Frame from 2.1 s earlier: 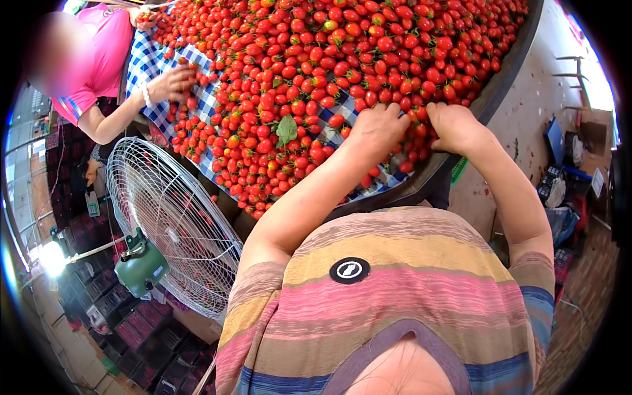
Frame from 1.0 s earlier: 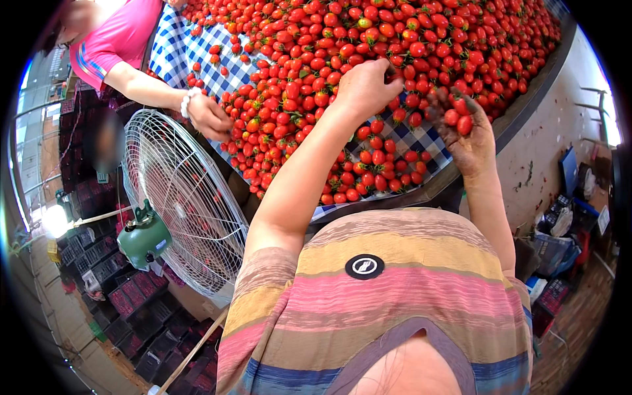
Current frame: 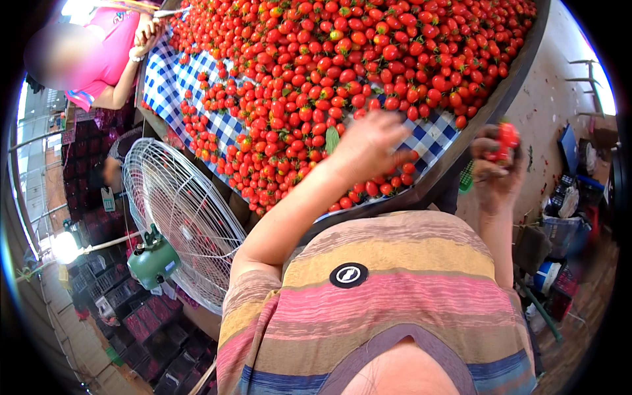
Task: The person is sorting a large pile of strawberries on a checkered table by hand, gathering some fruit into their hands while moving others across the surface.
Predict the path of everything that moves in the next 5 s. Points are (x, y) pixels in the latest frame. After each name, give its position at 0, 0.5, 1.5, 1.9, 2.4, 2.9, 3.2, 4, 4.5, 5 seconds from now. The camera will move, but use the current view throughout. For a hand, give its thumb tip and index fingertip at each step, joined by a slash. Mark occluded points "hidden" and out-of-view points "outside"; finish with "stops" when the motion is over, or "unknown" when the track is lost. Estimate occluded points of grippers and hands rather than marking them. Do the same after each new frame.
handful of red cherry tomatoes: hidden hidden hidden hidden hidden hidden (337, 138) (364, 110) stops
large green leaf: (332, 139) (332, 139) (293, 106) (324, 139) stops
left hand: (406, 147)/(406, 134) (302, 230)/(300, 224) (258, 175)/(244, 167) (299, 151)/(288, 136) (279, 193)/(274, 190) (314, 171)/(302, 158) (340, 145)/(325, 123) (316, 192)/(310, 179) (262, 172)/(249, 161) (276, 174)/(271, 167)
right hand: (520, 141)/(505, 123) (518, 113)/(520, 98) (321, 130)/(302, 122) (336, 122)/(328, 129) (350, 99)/(341, 101) (342, 113)/(334, 115) (341, 111)/(327, 124) (357, 84)/(343, 90) stops

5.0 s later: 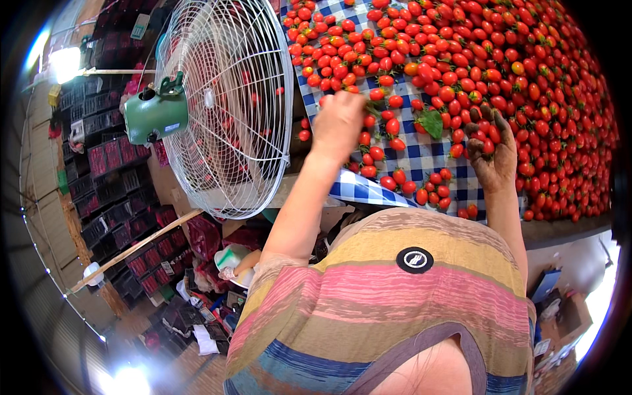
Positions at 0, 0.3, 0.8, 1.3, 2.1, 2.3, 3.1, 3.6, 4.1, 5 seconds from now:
handful of red cherry tomatoes: (485, 136) (495, 136) (495, 133) (495, 134) (514, 137) (515, 135) (480, 137) (476, 134) (545, 175) hidden
left hand: (358, 113)/(360, 102) (392, 173)/(400, 165) (451, 214)/(460, 205) (384, 68)/(381, 54) (462, 131)/(470, 93) (386, 129)/(386, 93) (418, 83)/(411, 75) (430, 38)/(420, 23) (440, 137)/(447, 112) (446, 123)/(449, 106)
right hand: (498, 116)/(482, 107) (507, 116)/(490, 105) (509, 114)/(495, 101) (507, 116)/(494, 106) (532, 125)/(519, 108) (532, 123)/(520, 107) (488, 119)/(474, 106) (498, 115)/(474, 98) (561, 171)/(554, 144) (565, 230)/(570, 226)

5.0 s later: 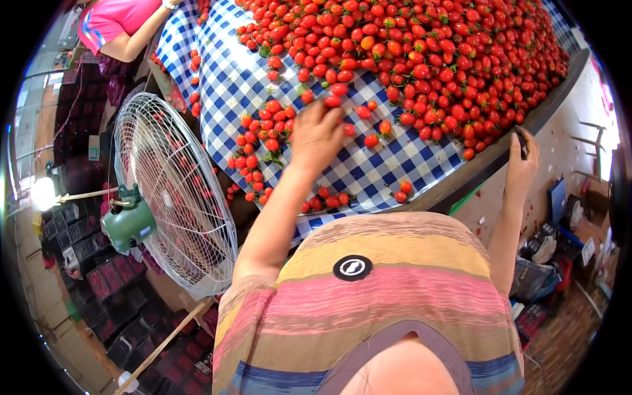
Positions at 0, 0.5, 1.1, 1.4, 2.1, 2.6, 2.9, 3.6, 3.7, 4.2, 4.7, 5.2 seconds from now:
handful of red and green cherry tomatoes: hidden hidden hidden hidden hidden hidden hidden hidden hidden (346, 90) (384, 103) (373, 102)
left hand: (342, 127)/(337, 111) (325, 161)/(317, 142) (354, 161)/(351, 130) (310, 77)/(293, 49) (255, 105)/(246, 93) (335, 141)/(324, 117) (280, 126)/(273, 117) (312, 95)/(308, 80) (315, 87)/(314, 76) (340, 93)/(334, 77) (271, 80)/(268, 71) (314, 77)/(306, 64)
right hand: (516, 137)/(520, 130) (406, 24)/(414, 6) (371, 152)/(351, 116) (347, 82)/(340, 43) (374, 146)/(357, 129) (293, 97)/(275, 79) (342, 130)/(324, 115) (357, 100)/(350, 96) (361, 97)/(353, 93) (371, 77)/(352, 78) (383, 79)/(363, 78) (379, 71)/(352, 75)

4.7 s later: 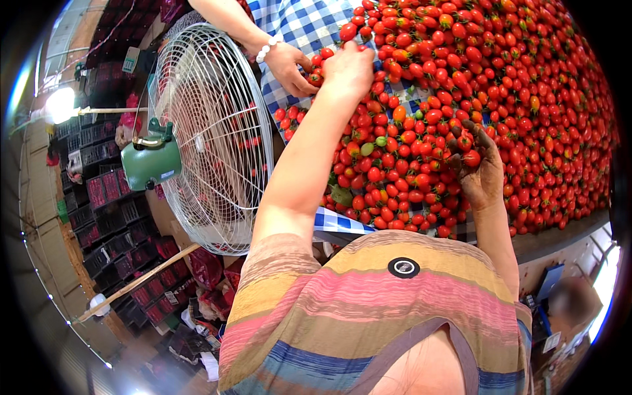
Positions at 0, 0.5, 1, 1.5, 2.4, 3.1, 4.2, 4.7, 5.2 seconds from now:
handful of red and green cherry tomatoes: (471, 157) (465, 155) (481, 142) (502, 145) (468, 152) (469, 145) (564, 254) hidden hidden
left hand: (366, 69)/(364, 58) (425, 102)/(422, 82) (394, 76)/(388, 65) (387, 127)/(385, 127) (360, 125)/(357, 109) (422, 110)/(416, 97) (352, 156)/(351, 127) (350, 211)/(360, 196) (321, 198)/(319, 175)
right hand: (481, 135)/(464, 122) (485, 130)/(458, 117) (501, 129)/(483, 120) (519, 132)/(504, 118) (482, 133)/(460, 126) (490, 131)/(468, 119) (571, 258)/(572, 236) (548, 263)/(549, 259) (469, 231)/(472, 204)

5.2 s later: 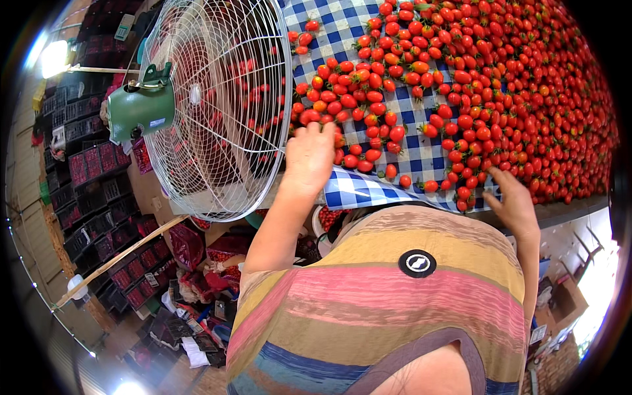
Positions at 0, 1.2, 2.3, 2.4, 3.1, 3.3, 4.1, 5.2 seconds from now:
handful of red cherry tomatoes: hidden (452, 151) (462, 138) (462, 138) (454, 133) (458, 134) (475, 135) (473, 134)
left hand: (336, 150)/(336, 125) (366, 94)/(368, 73) (406, 89)/(404, 72) (411, 95)/(407, 78) (332, 59)/(323, 43) (341, 66)/(333, 42) (473, 145)/(485, 140) (465, 108)/(462, 86)
right hand: (488, 195)/(491, 167) (459, 121)/(440, 121) (474, 116)/(451, 110) (472, 116)/(450, 109) (472, 116)/(446, 108) (477, 116)/(451, 107) (481, 121)/(462, 112) (496, 119)/(468, 102)

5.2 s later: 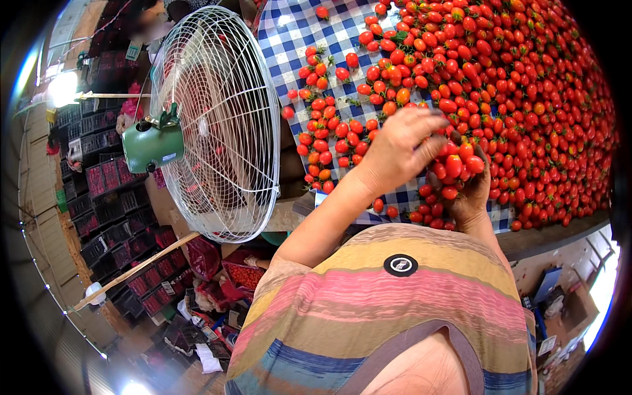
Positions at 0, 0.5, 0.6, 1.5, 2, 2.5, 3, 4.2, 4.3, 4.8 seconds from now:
handful of red cherry tomatoes: (457, 166) (480, 156) (499, 163) hidden hidden hidden hidden hidden hidden hidden
handful of red cherry tomatoes: hidden hidden hidden hidden hidden hidden (464, 168) (483, 156) (487, 159) (526, 178)
left hand: (442, 146)/(440, 122) (362, 164)/(360, 147) (365, 179)/(368, 168) (381, 173)/(385, 169) (412, 178)/(423, 165) (460, 156)/(473, 152) (438, 172)/(444, 151) (412, 84)/(409, 60) (401, 99)/(402, 77) (372, 203)/(379, 187)
right hand: (482, 148)/(453, 132) (507, 151)/(479, 124) (521, 163)/(498, 132) (561, 262)/(566, 256) (482, 182)/(483, 164) (465, 205)/(459, 194) (475, 160)/(464, 149) (500, 143)/(480, 129) (505, 143)/(484, 126) (546, 178)/(531, 152)

